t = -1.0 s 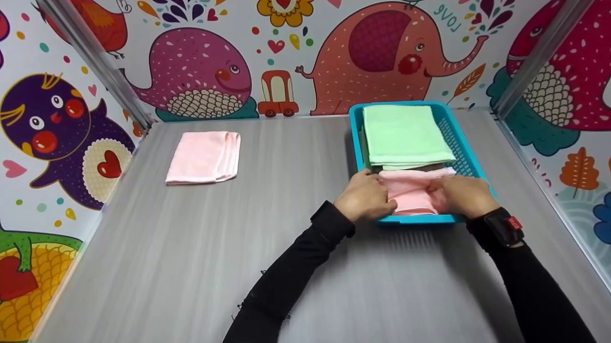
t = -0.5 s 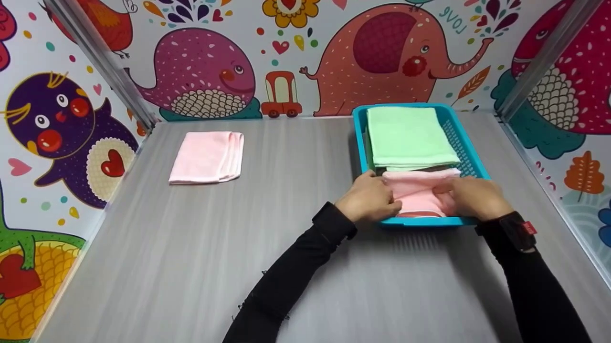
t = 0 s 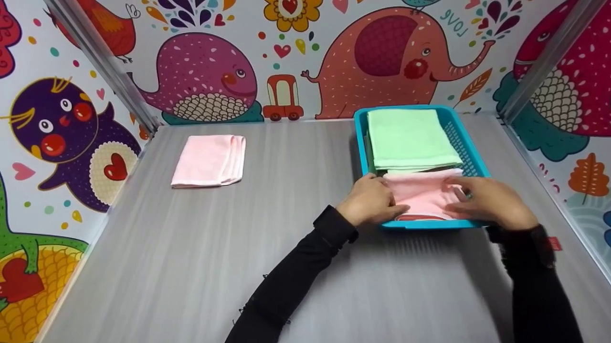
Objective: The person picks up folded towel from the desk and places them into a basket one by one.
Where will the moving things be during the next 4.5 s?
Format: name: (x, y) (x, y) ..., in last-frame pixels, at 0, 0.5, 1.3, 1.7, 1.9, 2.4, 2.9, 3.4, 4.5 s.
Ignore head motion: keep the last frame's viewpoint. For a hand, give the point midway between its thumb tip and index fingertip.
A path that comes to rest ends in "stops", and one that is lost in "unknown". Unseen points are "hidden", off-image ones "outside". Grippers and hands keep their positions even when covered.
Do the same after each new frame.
folded pink towel: (210, 160) (210, 160) (210, 160) (213, 158) (214, 160) (264, 164) (317, 172) (323, 205) (325, 224)
left hand: (396, 216) (399, 212) (237, 151) (208, 171) (209, 172) (258, 178) (309, 186) (317, 221) (294, 214)
right hand: (443, 202) (477, 177) (477, 180) (477, 181) (477, 181) (478, 182) (478, 182) (479, 182) (426, 174)

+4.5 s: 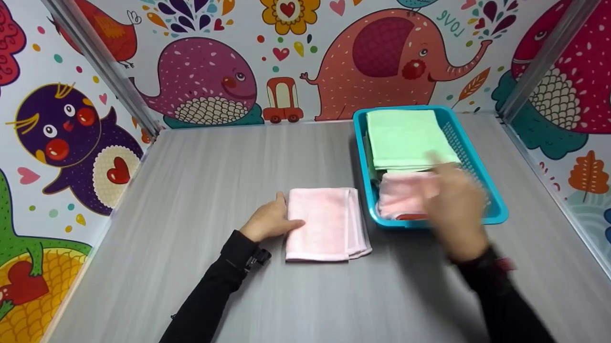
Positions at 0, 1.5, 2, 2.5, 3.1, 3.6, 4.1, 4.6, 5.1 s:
folded pink towel: (325, 224) (320, 226) (319, 226) (317, 208) (352, 189) (401, 184) (423, 185) stops
left hand: (294, 215) (299, 229) (298, 230) (293, 206) (322, 192) (378, 183) (398, 188) (392, 199) (394, 211)
right hand: (424, 173) (335, 233) (334, 235) (331, 217) (370, 195) (419, 188) (437, 188) (440, 196) (443, 200)

